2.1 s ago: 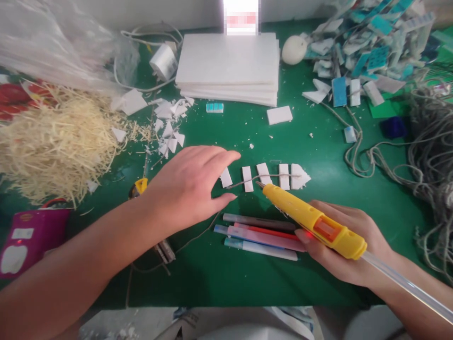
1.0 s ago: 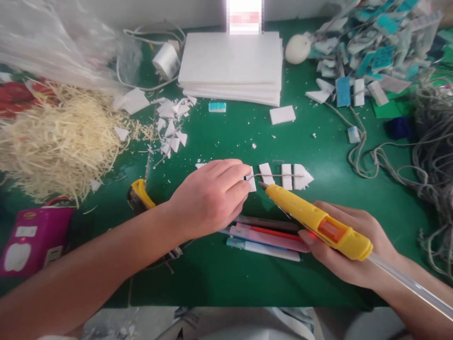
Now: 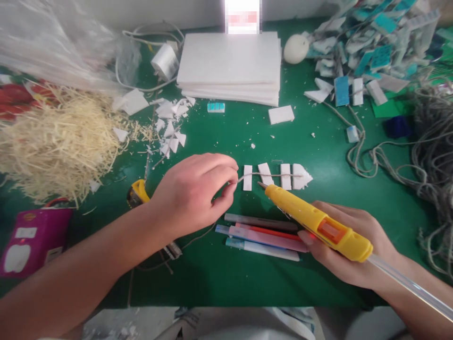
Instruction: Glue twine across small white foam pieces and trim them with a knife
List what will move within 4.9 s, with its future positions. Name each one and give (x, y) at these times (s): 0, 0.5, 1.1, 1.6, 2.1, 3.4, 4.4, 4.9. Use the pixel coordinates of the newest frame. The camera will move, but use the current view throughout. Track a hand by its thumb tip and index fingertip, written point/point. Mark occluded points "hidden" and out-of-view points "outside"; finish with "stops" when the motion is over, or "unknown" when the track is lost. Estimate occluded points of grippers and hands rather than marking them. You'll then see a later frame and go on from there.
white foam rectangle: hidden (233, 188) (232, 188) hidden hidden (228, 182) (236, 178) (236, 178)
white foam triangle: (200, 166) (200, 166) (200, 166) (200, 166) (200, 166) hidden (209, 181) (224, 182)
left hand: (228, 177)/(232, 186) (224, 177)/(227, 187) (239, 184)/(259, 154) (253, 189)/(264, 155) (260, 186)/(272, 148) (229, 188)/(237, 158) (208, 183)/(225, 157) (222, 184)/(234, 160)

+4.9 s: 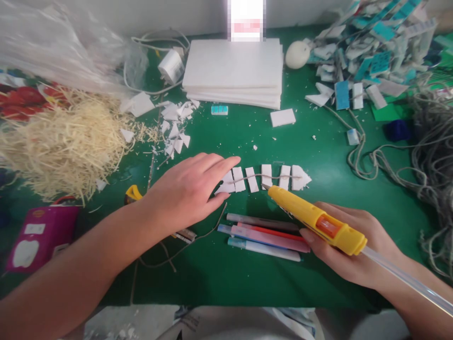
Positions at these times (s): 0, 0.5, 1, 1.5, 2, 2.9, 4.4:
yellow hot glue gun: (318, 220) (319, 221) (318, 221) (318, 221) (316, 219) (314, 205) (318, 207)
left hand: (225, 184)/(237, 161) (235, 185)/(245, 156) (251, 186)/(262, 154) (250, 184)/(261, 157) (225, 181)/(238, 156) (241, 173)/(238, 180) (248, 183)/(260, 155)
right hand: (303, 222)/(314, 238) (303, 223)/(311, 237) (301, 223)/(311, 236) (302, 224)/(313, 238) (300, 221)/(309, 237) (286, 210)/(310, 236) (289, 213)/(306, 234)

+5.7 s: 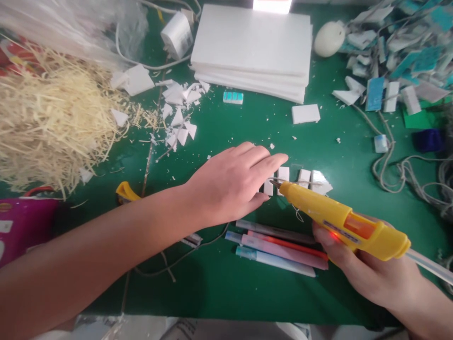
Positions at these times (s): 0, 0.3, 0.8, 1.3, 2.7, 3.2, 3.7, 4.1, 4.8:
yellow hot glue gun: (343, 222) (344, 221) (345, 221) (344, 222) hidden (343, 228) (340, 223) (342, 225) (365, 229)
short piece of twine: (284, 180) (284, 180) (284, 181) (285, 181) (284, 181) (284, 181) (284, 181) (275, 182) (275, 182)
left hand: (265, 187)/(282, 160) (264, 188)/(281, 161) (257, 175)/(253, 183) (259, 174)/(252, 185) (262, 176)/(257, 186) (261, 177)/(257, 187) (259, 177)/(255, 187) (266, 189)/(282, 164) (251, 186)/(277, 150)

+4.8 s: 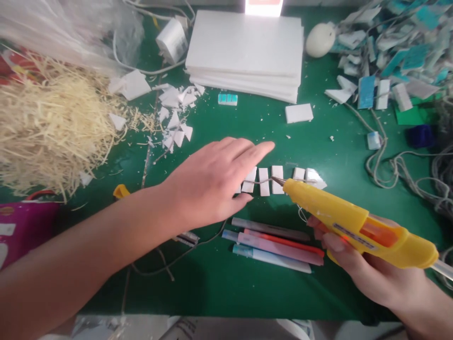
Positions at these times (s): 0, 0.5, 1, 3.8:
yellow hot glue gun: (355, 224) (348, 222) (326, 211) hidden
left hand: (246, 185)/(270, 149) (243, 186)/(268, 157) (233, 188)/(259, 148) (241, 177)/(237, 186)
right hand: (316, 226)/(333, 250) (308, 225)/(331, 256) (296, 222)/(303, 245) unknown

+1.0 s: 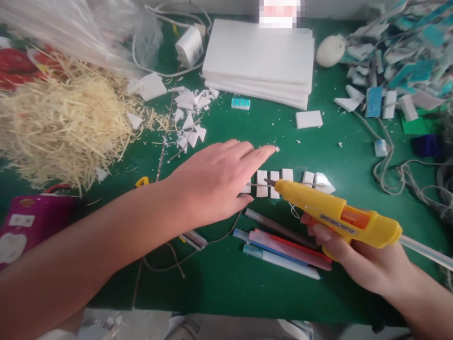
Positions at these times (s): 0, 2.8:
short piece of twine: (268, 184) (287, 182)
left hand: (244, 189)/(271, 151) (253, 178)/(248, 187)

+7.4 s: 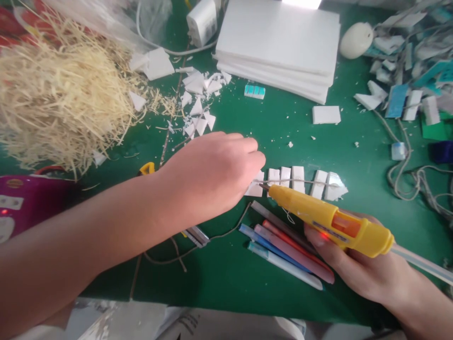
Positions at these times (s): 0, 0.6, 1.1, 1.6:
yellow hot glue gun: (331, 220) (330, 220) (335, 221) (338, 214)
right hand: (303, 226)/(310, 245) (306, 224)/(321, 249) (303, 228)/(315, 249) (308, 222)/(315, 240)

